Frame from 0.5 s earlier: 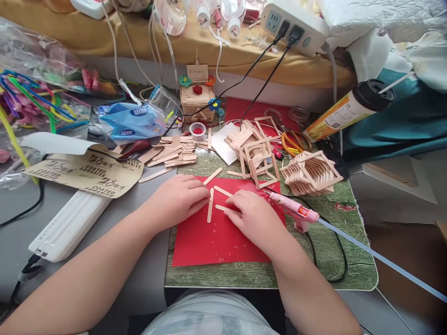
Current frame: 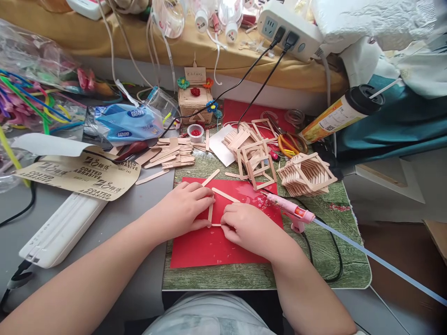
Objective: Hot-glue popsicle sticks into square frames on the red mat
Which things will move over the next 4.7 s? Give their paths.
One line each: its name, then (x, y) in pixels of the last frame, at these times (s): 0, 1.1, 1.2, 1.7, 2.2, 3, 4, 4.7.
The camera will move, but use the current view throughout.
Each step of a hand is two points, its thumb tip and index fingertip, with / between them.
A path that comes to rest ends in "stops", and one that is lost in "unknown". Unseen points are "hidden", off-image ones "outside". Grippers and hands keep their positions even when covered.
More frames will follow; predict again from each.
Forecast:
pink hot glue gun: (292, 209) (292, 209) (292, 209) (292, 209) (292, 209) (292, 209) (260, 200) (238, 203)
wooden popsicle stick: (226, 195) (224, 194) (225, 194) (221, 197) (224, 196) (226, 197) (207, 184) (203, 185)
wooden popsicle stick: (210, 178) (210, 178) (210, 178) (210, 180) (223, 187) (252, 238) stops
left hand: (211, 221)/(214, 204) (210, 213)/(208, 213) (209, 213)/(208, 213) (204, 188)/(204, 185) (213, 194)/(208, 193) (212, 197)/(211, 195) (193, 191)/(191, 195) (198, 232)/(203, 228)
right hand: (227, 224)/(229, 233) (227, 194)/(220, 193) (228, 195)/(221, 194) (223, 199)/(216, 197) (228, 188)/(230, 178) (287, 237)/(294, 248) (257, 208)/(256, 203) (233, 209)/(237, 211)

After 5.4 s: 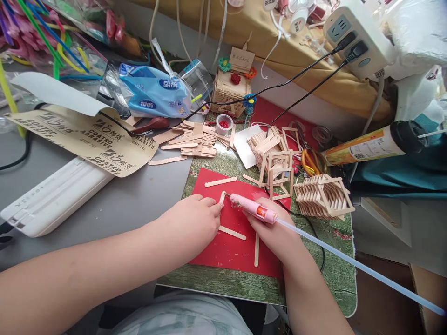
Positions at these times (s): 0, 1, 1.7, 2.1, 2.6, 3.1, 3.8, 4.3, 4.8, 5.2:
pink hot glue gun: (256, 210) (254, 211) (252, 213) (251, 209) (310, 234) (302, 226) stops
wooden popsicle stick: (221, 181) (221, 181) (221, 181) (221, 181) (221, 181) (221, 181) (220, 181) (235, 194) (237, 200) (235, 198)
left hand: (205, 231)/(209, 229) (206, 233)/(213, 223) (205, 234)/(215, 220) (213, 228)/(213, 222) (213, 226)/(213, 223) (215, 224)/(214, 222) (209, 228)/(204, 230) (201, 231)/(205, 228) (204, 233)/(211, 223) (201, 232)/(206, 226)
right hand: (247, 211)/(254, 219) (250, 212)/(255, 220) (249, 212)/(254, 222) (250, 211)/(258, 221) (294, 231)/(294, 226) (297, 239)/(306, 233) (229, 186)/(219, 182) (238, 198)/(232, 197) (241, 204)/(233, 197) (233, 199)/(229, 193)

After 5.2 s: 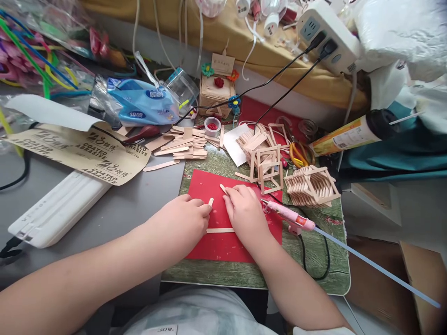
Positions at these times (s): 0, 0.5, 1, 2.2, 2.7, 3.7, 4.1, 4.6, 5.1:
wooden popsicle stick: (228, 195) (233, 198) (227, 195) (223, 200) stops
left hand: (198, 230)/(203, 223) (194, 239)/(202, 226) (195, 238)/(199, 229) (195, 242)/(198, 232) (199, 239)/(200, 230) (194, 238)/(197, 233) stops
right hand: (227, 196)/(223, 191) (233, 200)/(227, 201) (229, 200)/(223, 199) (224, 201)/(218, 201) (223, 201)/(217, 200) (219, 204)/(211, 200) stops

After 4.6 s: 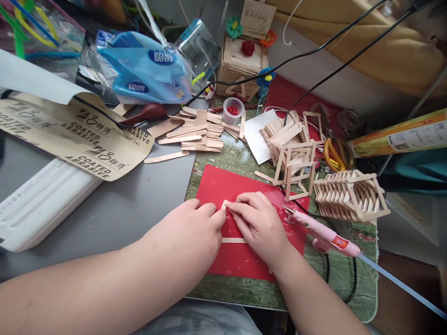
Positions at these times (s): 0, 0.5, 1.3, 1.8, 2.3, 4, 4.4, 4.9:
pink hot glue gun: (327, 234) (327, 234) (327, 234) (327, 234) (327, 234) (320, 234) (279, 245) (260, 236)
wooden popsicle stick: (223, 212) (223, 212) (221, 212) (222, 210) (222, 208) (224, 201) stops
wooden popsicle stick: (236, 206) (236, 206) (240, 207) (238, 207) (242, 201) (242, 182) stops
left hand: (201, 251)/(205, 243) (203, 250)/(205, 242) (205, 243)/(211, 232) unknown
right hand: (234, 210)/(225, 207) (234, 211)/(224, 206) (240, 209)/(233, 209) (240, 211)/(234, 209) (252, 212)/(244, 207) (310, 240)/(308, 227) (279, 254)/(270, 248) (258, 242)/(258, 245)

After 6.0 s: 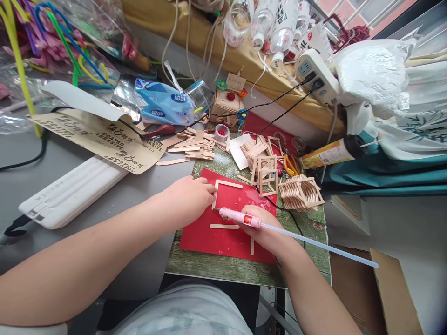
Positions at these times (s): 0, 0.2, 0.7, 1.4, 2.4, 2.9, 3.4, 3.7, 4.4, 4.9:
pink hot glue gun: (242, 219) (242, 218) (243, 218) (245, 222) (286, 213) stops
wooden popsicle stick: (224, 226) (224, 226) (224, 226) (224, 226) (224, 226) (225, 226) (228, 209) stops
right hand: (240, 220)/(247, 226) (240, 220)/(247, 226) (240, 218)/(248, 226) (244, 222)/(250, 228) (294, 241)/(295, 252) (229, 232)/(226, 225) (231, 213)/(226, 212) stops

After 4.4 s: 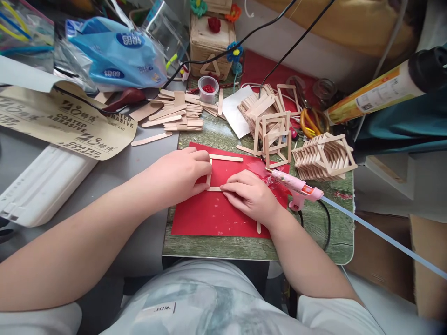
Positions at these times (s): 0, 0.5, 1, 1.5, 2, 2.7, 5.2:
wooden popsicle stick: (258, 221) (258, 221) (258, 221) (258, 221) (258, 221) (258, 221) (249, 204)
left hand: (206, 181)/(207, 180) (206, 181)/(208, 179) (205, 180)/(207, 179) (202, 172)/(206, 179) (200, 173)/(206, 179) (189, 187)/(199, 186) unknown
right hand: (228, 192)/(219, 192) (227, 192)/(220, 192) (227, 192)/(221, 192) (226, 194)/(219, 191) (225, 194)/(219, 191) (213, 159)/(209, 163) (254, 218)/(246, 205)

